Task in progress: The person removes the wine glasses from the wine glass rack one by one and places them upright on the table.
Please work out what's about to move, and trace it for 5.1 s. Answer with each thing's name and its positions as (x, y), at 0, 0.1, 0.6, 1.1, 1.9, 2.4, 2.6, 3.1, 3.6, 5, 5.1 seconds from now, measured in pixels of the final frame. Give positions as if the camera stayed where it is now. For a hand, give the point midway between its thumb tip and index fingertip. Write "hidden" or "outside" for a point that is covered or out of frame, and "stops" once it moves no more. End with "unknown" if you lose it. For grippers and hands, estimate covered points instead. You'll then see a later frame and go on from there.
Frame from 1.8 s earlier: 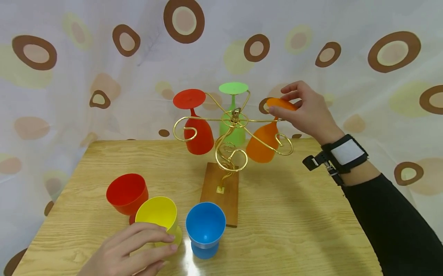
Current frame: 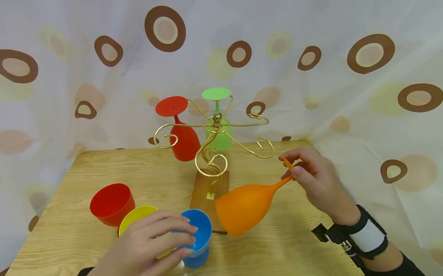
orange plastic wine glass: (251, 205) (252, 204) (244, 204) (242, 210) (230, 211) (229, 217) (230, 222) (235, 232) (239, 235) (249, 221) (250, 220)
left hand: (200, 244) (204, 242) (220, 235) (223, 234) (212, 221) (217, 229) (221, 234) (228, 245) (230, 247) (201, 245) (201, 246)
right hand: (286, 162) (287, 162) (288, 168) (282, 173) (267, 192) (258, 194) (253, 200) (242, 217) (247, 231) (255, 210) (255, 210)

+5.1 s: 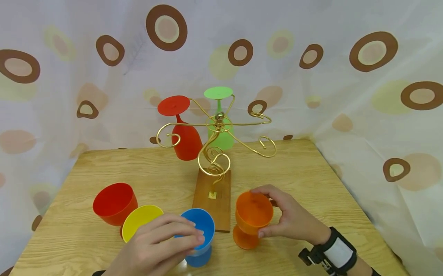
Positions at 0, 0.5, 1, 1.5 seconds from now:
left hand: (205, 245) (201, 244) (195, 249) (196, 249)
right hand: (257, 209) (268, 196) (296, 116) (271, 69)

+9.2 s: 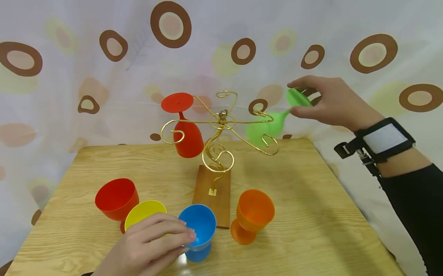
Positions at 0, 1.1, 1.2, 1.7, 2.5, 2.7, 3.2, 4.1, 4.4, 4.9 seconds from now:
green plastic wine glass: (271, 126) (238, 201) (229, 201) (206, 209) (236, 246) (236, 245) (315, 189) (285, 180) stops
left hand: (198, 242) (197, 233) (195, 231) (186, 228) (215, 256) (218, 256) (197, 246) (192, 245) (190, 244) (182, 247)
right hand: (292, 101) (290, 178) (285, 183) (269, 209) (234, 226) (235, 229) (314, 174) (289, 169) (296, 157) (241, 118)

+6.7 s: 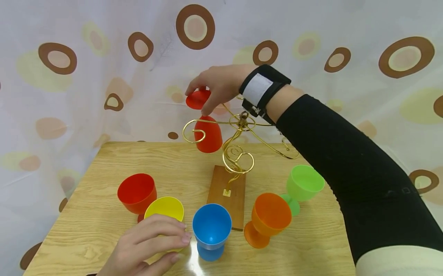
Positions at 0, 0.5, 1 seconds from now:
red plastic wine glass: (206, 127) (216, 125) (220, 130)
right hand: (201, 109) (210, 105) (214, 110)

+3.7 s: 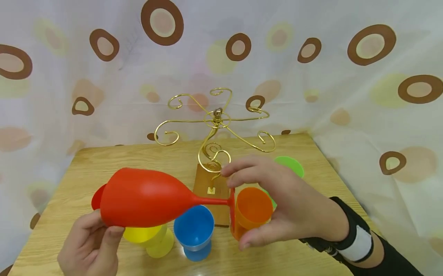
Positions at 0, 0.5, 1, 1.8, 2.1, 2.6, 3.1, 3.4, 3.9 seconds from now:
red plastic wine glass: (156, 199) (206, 230) (227, 237) (315, 181) (336, 139) (305, 138) (294, 146) stops
left hand: (130, 210) (176, 242) (207, 255) (174, 244) (165, 243) (165, 242) (167, 237) (168, 237) unknown
right hand: (238, 208) (230, 224) (229, 241) (321, 179) (342, 139) (313, 140) (300, 150) (297, 152) unknown

